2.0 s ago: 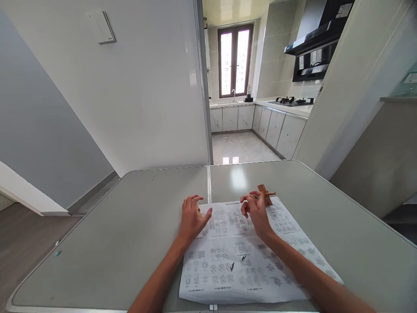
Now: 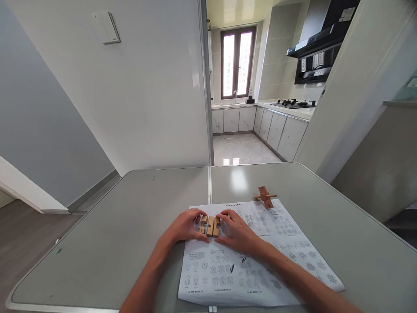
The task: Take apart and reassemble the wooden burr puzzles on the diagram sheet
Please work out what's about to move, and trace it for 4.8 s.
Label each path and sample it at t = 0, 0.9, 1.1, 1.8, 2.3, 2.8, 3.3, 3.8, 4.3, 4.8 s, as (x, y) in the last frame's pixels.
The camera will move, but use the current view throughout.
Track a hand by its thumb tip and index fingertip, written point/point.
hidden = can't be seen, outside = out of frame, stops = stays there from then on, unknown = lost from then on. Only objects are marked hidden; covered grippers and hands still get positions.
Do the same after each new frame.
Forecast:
light wooden burr puzzle: (208, 226) (212, 217) (213, 215) (213, 213) (212, 211) (217, 213) (217, 214) stops
light notched wooden piece: hidden (233, 214) (235, 213) (228, 209) (227, 207) (223, 214) (220, 217) (218, 220) (217, 220) (219, 216)
left hand: (209, 244)/(207, 221) (221, 234)/(214, 210) (221, 231)/(215, 208) (221, 228)/(215, 209) (220, 223)/(214, 204) (225, 227)/(218, 208) (225, 229)/(219, 208) stops
right hand: (220, 240)/(215, 219) (226, 215)/(229, 217) (226, 214)/(230, 219) (232, 206)/(229, 214) (231, 208)/(225, 206) (229, 211)/(221, 213) (226, 214)/(224, 218) (223, 219)/(226, 223) (224, 218)/(225, 225) (226, 215)/(226, 223)

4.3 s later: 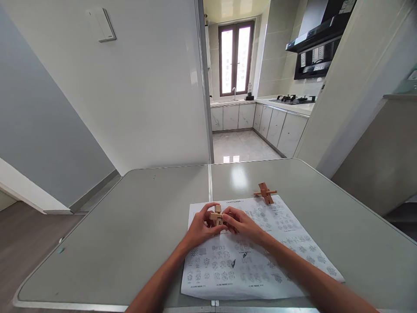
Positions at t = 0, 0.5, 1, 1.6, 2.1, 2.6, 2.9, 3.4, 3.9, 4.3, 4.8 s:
light notched wooden piece: (218, 217) (219, 213) (220, 212) (222, 218) (225, 218) (226, 202) (227, 201) (232, 196) (222, 206) (220, 210) (219, 211)
left hand: (227, 228)/(220, 206) (226, 227)/(220, 207) (225, 224)/(219, 204) (228, 231)/(222, 207) (221, 217)/(222, 213) (215, 207)/(219, 215) (221, 212)/(222, 219) (218, 209)/(221, 211) (220, 213)/(219, 200) (225, 219)/(223, 202) (227, 225)/(222, 207)
right hand: (224, 214)/(225, 222) (226, 212)/(226, 219) (227, 211)/(225, 221) (227, 215)/(220, 224) (227, 212)/(226, 224) (230, 207)/(228, 211) (228, 210)/(228, 210) (236, 201)/(234, 202) (230, 207)/(225, 210) (227, 213)/(228, 214) (228, 210)/(229, 215)

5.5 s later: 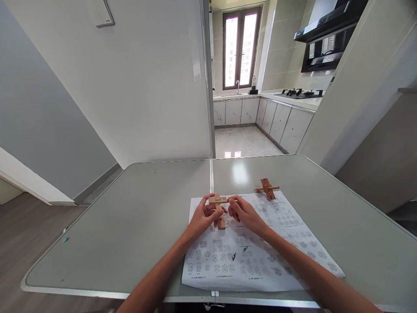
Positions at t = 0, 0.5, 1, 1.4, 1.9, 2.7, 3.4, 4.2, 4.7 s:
light wooden burr puzzle: (217, 201) (210, 195) (215, 199) (216, 202) (214, 198) (217, 201) (222, 208) stops
light notched wooden piece: (222, 223) (225, 211) (227, 204) (225, 205) (233, 196) (228, 202) (226, 209) hidden hidden
left hand: (222, 210)/(218, 197) (216, 202)/(209, 192) (221, 208)/(214, 195) (224, 213)/(218, 198) (221, 209)/(214, 195) (225, 212)/(216, 196) (229, 222)/(221, 200) (226, 217)/(220, 199) (229, 221)/(223, 200)
right hand: (230, 200)/(229, 207) (222, 221)/(222, 206) (224, 213)/(227, 195) (224, 213)/(223, 197) (239, 192)/(227, 200) (232, 200)/(225, 204) (228, 206)/(227, 215) (228, 205)/(224, 208) (230, 205)/(233, 215)

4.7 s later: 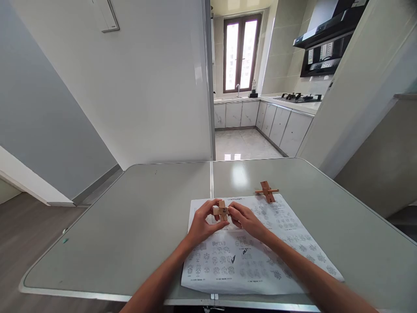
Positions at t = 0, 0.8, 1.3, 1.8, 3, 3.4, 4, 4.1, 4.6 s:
light wooden burr puzzle: (222, 210) (242, 191) (251, 193) stops
dark wooden cross puzzle: (267, 192) (267, 192) (267, 192) (267, 192) (263, 181) (226, 210) (221, 213) stops
left hand: (229, 224)/(224, 203) (217, 205)/(214, 197) (218, 205)/(215, 201) (217, 205)/(216, 201) (217, 205)/(216, 203) (228, 225)/(218, 198) (230, 230)/(223, 204) stops
right hand: (230, 207)/(233, 217) (241, 193)/(241, 200) (248, 191)/(248, 196) (243, 191)/(241, 198) (271, 179)/(272, 180) (234, 200)/(234, 204) (229, 207)/(230, 212) stops

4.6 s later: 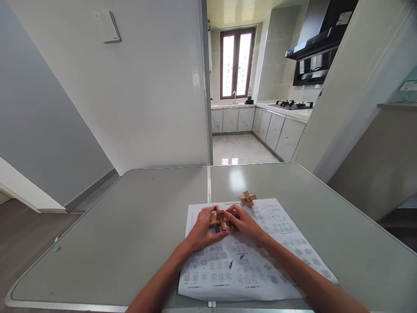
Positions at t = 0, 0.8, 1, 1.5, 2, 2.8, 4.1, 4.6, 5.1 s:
left hand: (227, 235)/(220, 210) (228, 237)/(220, 208) (228, 236)/(220, 208) (228, 235)/(220, 209) (228, 236)/(220, 209) (225, 234)/(219, 210) (218, 216)/(218, 213) stops

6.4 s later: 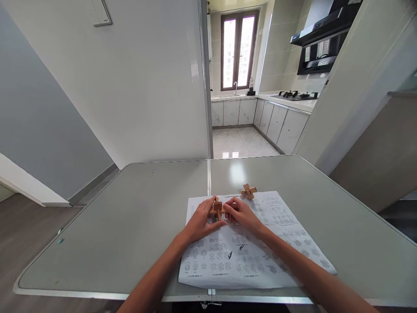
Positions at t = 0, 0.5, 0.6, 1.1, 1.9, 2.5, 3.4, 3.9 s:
dark wooden cross puzzle: (218, 210) (218, 210) (218, 210) (219, 209) (222, 204) (223, 199) (212, 190) (222, 205)
dark wooden puzzle slat: hidden hidden hidden hidden hidden (228, 205) (219, 211) hidden
left hand: (225, 225)/(219, 196) (226, 225)/(220, 199) (226, 226)/(219, 199) (227, 227)/(220, 199) (223, 216)/(215, 196) (217, 207)/(219, 215) (208, 199)/(211, 209) (217, 209)/(216, 225)
right hand: (224, 204)/(228, 209) (224, 204)/(228, 209) (224, 204)/(228, 209) (225, 205)/(229, 210) (228, 201)/(226, 206) (233, 192)/(223, 203) (222, 211)/(224, 214) (226, 204)/(224, 212)

